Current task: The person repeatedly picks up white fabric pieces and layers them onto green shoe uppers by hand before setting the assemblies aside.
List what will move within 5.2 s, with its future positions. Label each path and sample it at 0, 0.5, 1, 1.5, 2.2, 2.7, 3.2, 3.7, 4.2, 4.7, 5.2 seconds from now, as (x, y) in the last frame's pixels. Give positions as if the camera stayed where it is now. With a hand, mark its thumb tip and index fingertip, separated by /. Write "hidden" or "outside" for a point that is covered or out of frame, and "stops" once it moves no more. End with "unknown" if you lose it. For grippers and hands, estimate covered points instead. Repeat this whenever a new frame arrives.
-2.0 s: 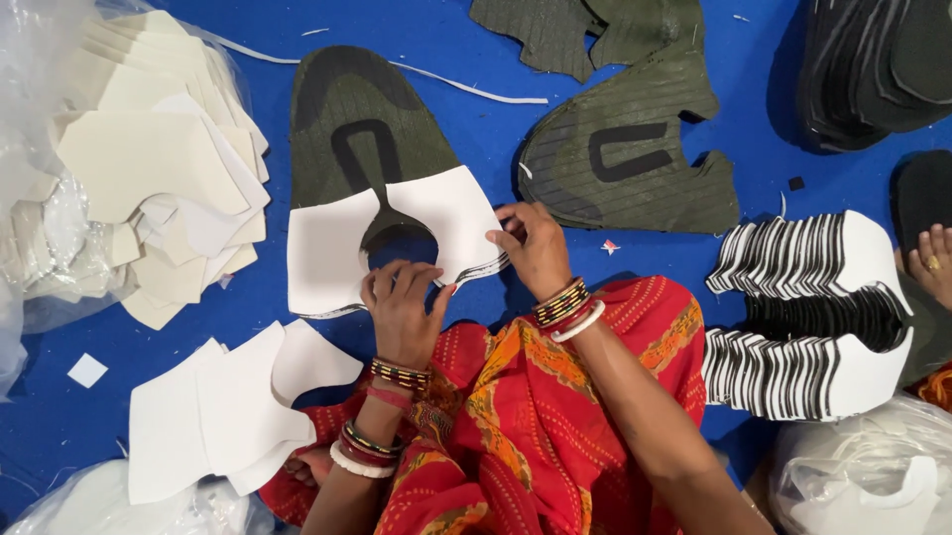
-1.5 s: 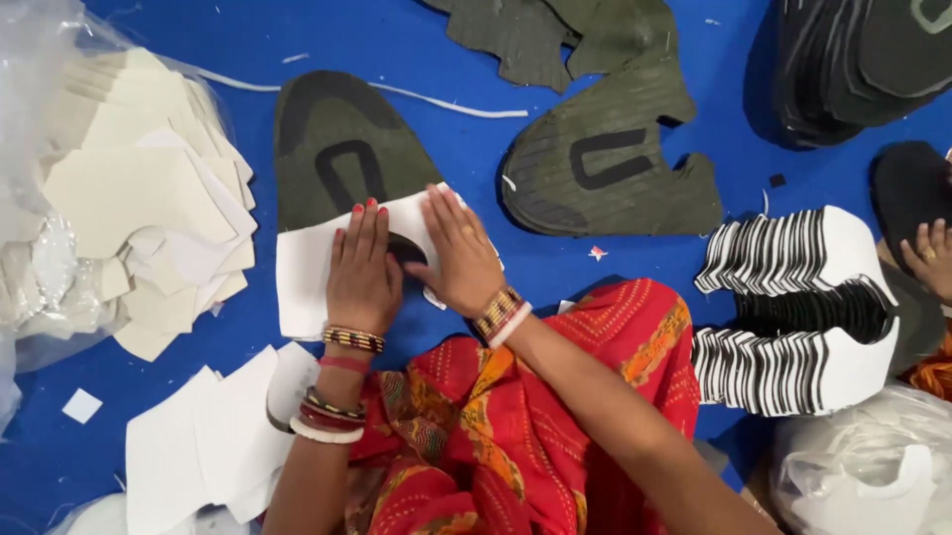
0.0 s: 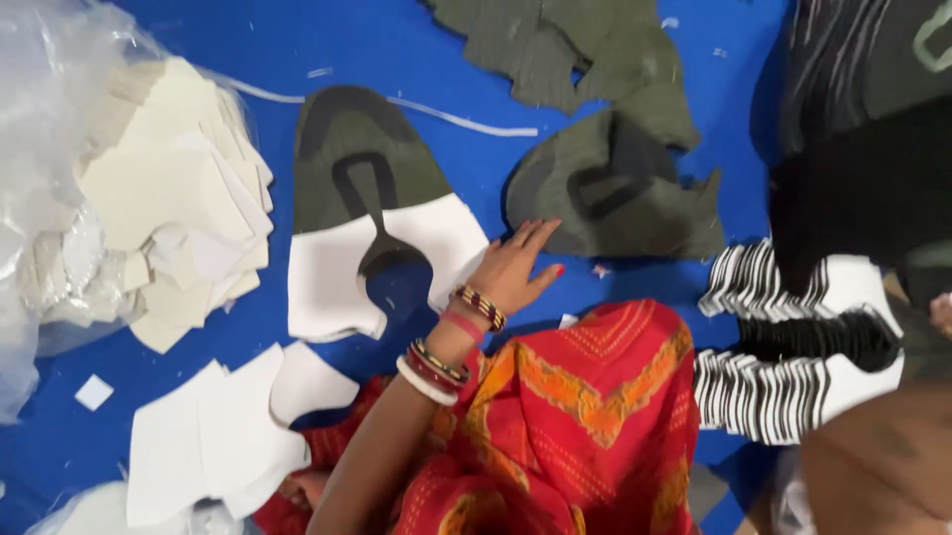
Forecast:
green shoe upper: (640, 165) (612, 190) (539, 255) (397, 272) (368, 166) (353, 176) stops
white fabric piece: (164, 186) (164, 186) (164, 186) (164, 186) (164, 186) (164, 186) (167, 184) (415, 238) (457, 229) (453, 231) (448, 233)
left hand: (556, 267)/(553, 214) (358, 237)/(362, 211) (478, 371)/(491, 309) (326, 266)/(312, 222) (329, 204)/(287, 161) (299, 218)/(288, 190) (143, 200)/(121, 154) (410, 312)/(397, 278) (449, 309)/(423, 274) (447, 303)/(423, 270) (444, 304)/(432, 289)

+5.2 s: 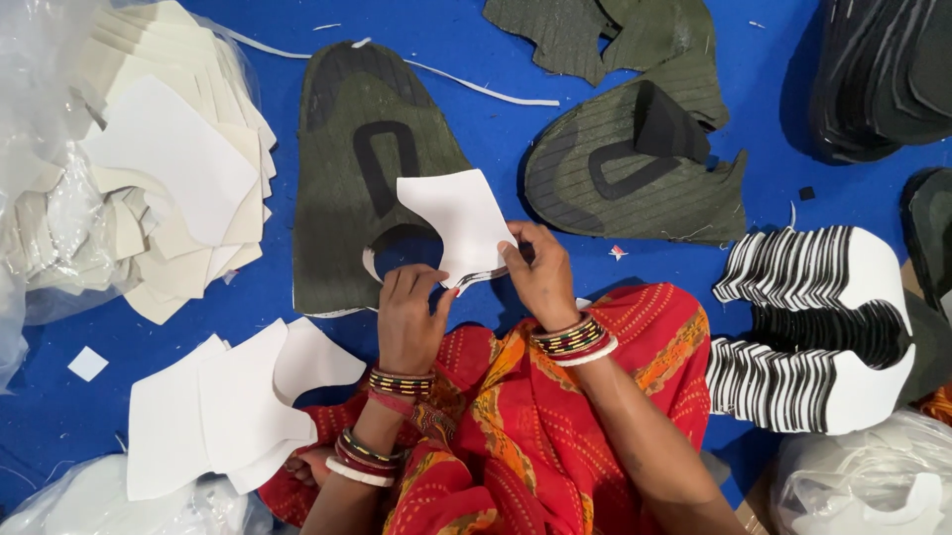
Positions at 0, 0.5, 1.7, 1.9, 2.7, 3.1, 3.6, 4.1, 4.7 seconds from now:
green shoe upper: (635, 168) (635, 168) (635, 168) (635, 168) (635, 168) (635, 168) (635, 168) (635, 168) (610, 164)
white fabric piece: (176, 155) (176, 155) (181, 165) (246, 176) (336, 245) (336, 246) (340, 243) (325, 265) (322, 257)
left hand: (453, 293)/(441, 277) (456, 291)/(443, 273) (137, 158)/(91, 112) (212, 234)/(174, 216) (298, 282)/(288, 275) (297, 277)/(289, 272) (308, 275)/(293, 263) (424, 254)/(377, 189) (408, 263)/(386, 212)
right hand: (503, 245)/(505, 229) (505, 242)/(517, 213) (407, 247)/(406, 187) (396, 263)/(400, 214) (388, 285)/(391, 284) (389, 285)/(391, 285) (385, 286)/(400, 285) (514, 234)/(524, 221) (626, 172)/(624, 180)

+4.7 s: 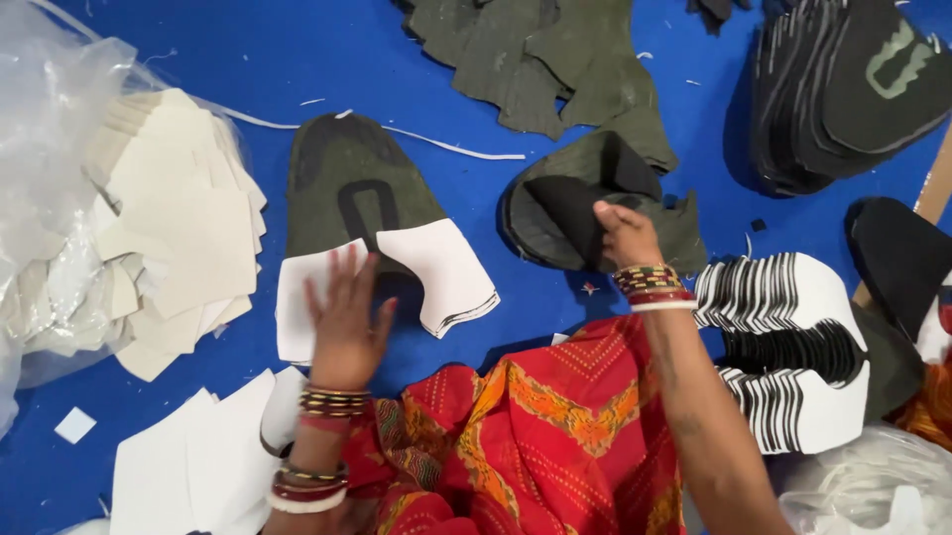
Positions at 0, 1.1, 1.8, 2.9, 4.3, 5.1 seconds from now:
green shoe upper: (583, 201) (446, 211) (443, 315) (375, 218) (349, 199) (349, 199)
white fabric piece: (315, 297) (335, 331) (335, 331) hidden hidden hidden
white fabric piece: (178, 241) (178, 241) (178, 241) (178, 241) (429, 269) (449, 263)
left hand: (397, 300)/(376, 252) (511, 317)/(421, 223) (314, 340)/(342, 300) (319, 242)/(312, 222) (391, 285)/(384, 247) (439, 330)/(421, 299)
right hand: (599, 207)/(598, 215) (415, 369)/(413, 299) (514, 256)/(489, 243) (439, 226)/(437, 190) (480, 291)/(469, 284) (491, 275)/(490, 262)

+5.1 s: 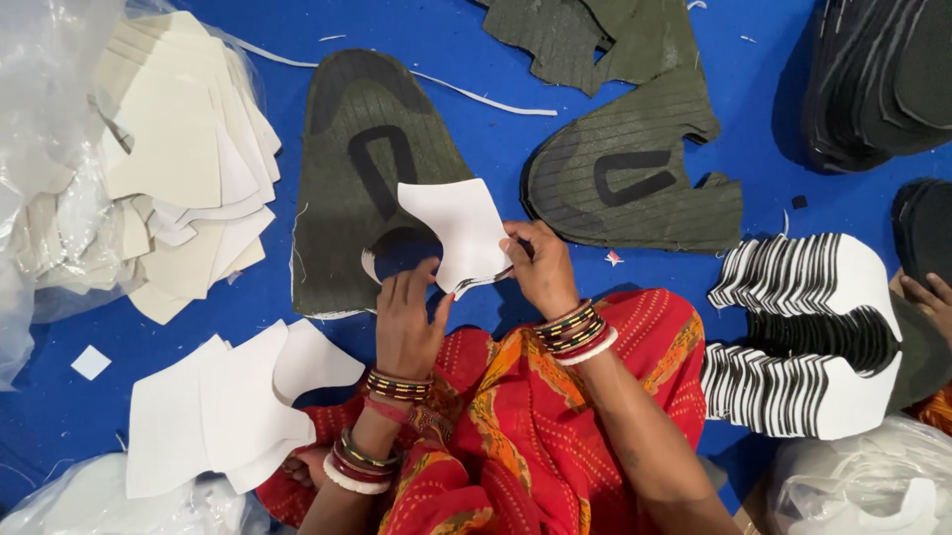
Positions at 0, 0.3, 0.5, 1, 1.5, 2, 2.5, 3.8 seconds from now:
white fabric piece: (461, 227) (458, 227) (459, 223) (471, 211) (459, 211) (439, 227) stops
white fabric piece: (164, 152) (164, 152) (164, 152) (164, 152) (184, 148) (324, 234) (326, 239) (327, 247)
left hand: (448, 296)/(431, 263) (445, 296)/(440, 282) (446, 295)/(441, 282) (416, 294)/(413, 280) (227, 183)/(175, 142) (303, 269)/(296, 254) (309, 273)/(300, 261) (317, 271)/(290, 258)
right hand: (504, 242)/(503, 229) (501, 239)/(503, 226) (502, 240)/(504, 222) (414, 253)/(407, 193) (411, 247)/(409, 185) (396, 267)/(385, 259) (386, 276)/(389, 271) (381, 281)/(395, 274)

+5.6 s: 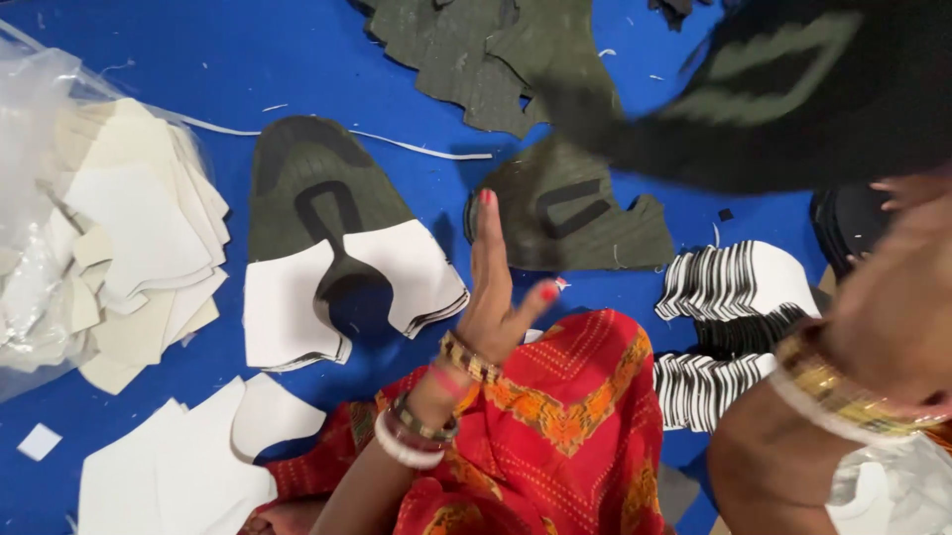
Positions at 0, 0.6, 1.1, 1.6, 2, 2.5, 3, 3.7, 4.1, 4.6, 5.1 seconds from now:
green shoe upper: (773, 97) (464, 319) (300, 195) (295, 209) (279, 214) stops
white fabric piece: (141, 223) (141, 223) (141, 223) (141, 223) (141, 223) (112, 237) (414, 248) (419, 267) (414, 267) (411, 262) (432, 254)
left hand: (557, 293)/(490, 202) (421, 346)/(425, 299) (298, 268)/(252, 203) (298, 260)/(253, 221) (204, 271)/(193, 255) (195, 267)/(18, 248) (433, 332)/(341, 270) (416, 332)/(382, 292) (408, 330)/(397, 318) (407, 328)/(396, 317) (309, 288)/(302, 277)
right hand: (885, 148)/(910, 130) (553, 240)/(513, 238) (434, 228)/(438, 154) (400, 228)/(399, 177) (461, 207)/(455, 192) (460, 261)/(453, 240) (456, 280)/(448, 273) (461, 270)/(459, 263) (456, 272)/(456, 258) (455, 272)/(460, 244) (385, 283)/(380, 228)

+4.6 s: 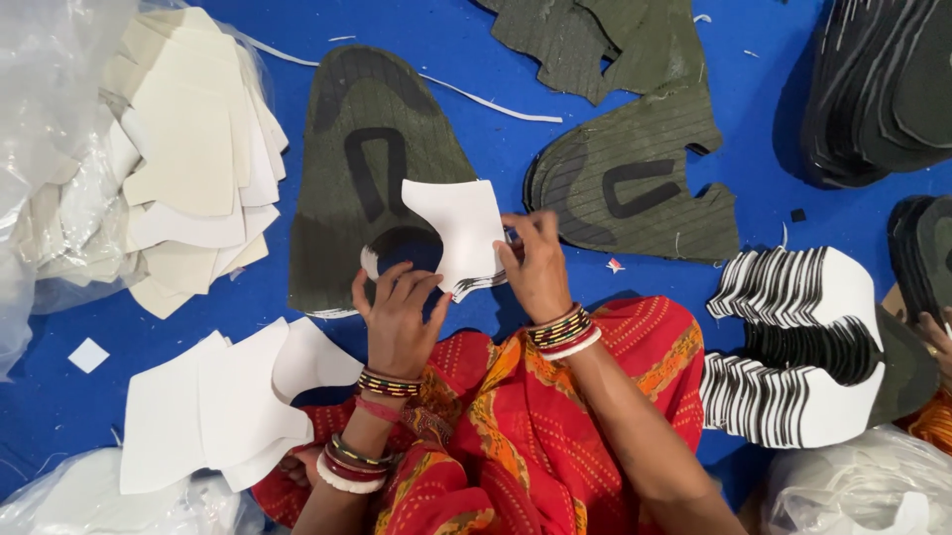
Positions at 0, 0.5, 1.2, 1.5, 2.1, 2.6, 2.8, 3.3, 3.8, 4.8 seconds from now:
white fabric piece: (461, 227) (484, 223) (460, 214) (456, 215) (466, 220) stops
white fabric piece: (184, 153) (184, 153) (196, 134) (193, 138) (121, 134) (314, 223) (309, 232) (315, 238) (316, 241) (352, 234)
left hand: (446, 295)/(437, 282) (356, 241)/(351, 230) (254, 178)/(193, 144) (246, 180)/(199, 154) (143, 176)/(123, 160) (299, 265)/(294, 255) (306, 270)/(297, 262) (310, 268)/(295, 261) (305, 266)/(296, 262) (439, 268)/(393, 199)
right hand: (501, 244)/(510, 216) (429, 247)/(430, 189) (448, 244)/(471, 186) (451, 238)/(469, 187) (472, 226)/(476, 190) (395, 278)/(392, 273) (390, 281)/(396, 283) (387, 289)/(396, 291) (385, 289)/(395, 290) (564, 242)/(569, 211)

